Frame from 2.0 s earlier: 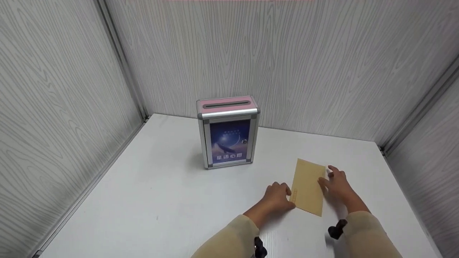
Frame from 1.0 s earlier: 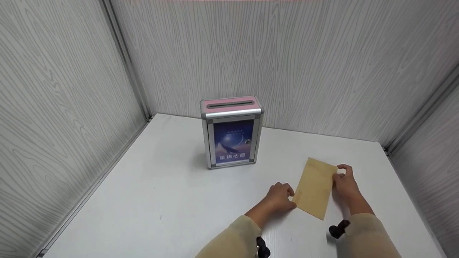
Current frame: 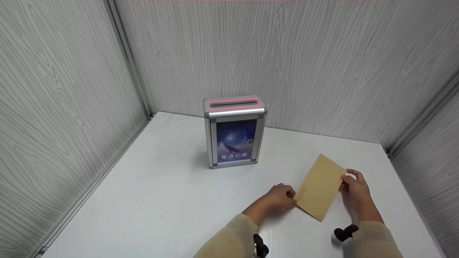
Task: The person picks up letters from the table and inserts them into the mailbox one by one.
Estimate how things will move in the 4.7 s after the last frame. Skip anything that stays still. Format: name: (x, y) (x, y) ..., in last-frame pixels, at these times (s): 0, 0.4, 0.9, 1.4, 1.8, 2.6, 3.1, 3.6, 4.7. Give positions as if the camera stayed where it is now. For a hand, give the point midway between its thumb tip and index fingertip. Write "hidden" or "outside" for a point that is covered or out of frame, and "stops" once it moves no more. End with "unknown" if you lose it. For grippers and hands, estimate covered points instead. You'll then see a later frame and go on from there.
brown paper envelope: (321, 187) (319, 185) (319, 180) (314, 172) (306, 167) (293, 176) (282, 180) (276, 179) (265, 165)
left hand: (291, 197) (289, 194) (289, 192) (282, 189) (277, 189) (275, 163) (266, 143) (262, 143) (249, 135)
right hand: (340, 169) (338, 170) (340, 162) (337, 148) (327, 141) (311, 143) (299, 147) (294, 148) (285, 138)

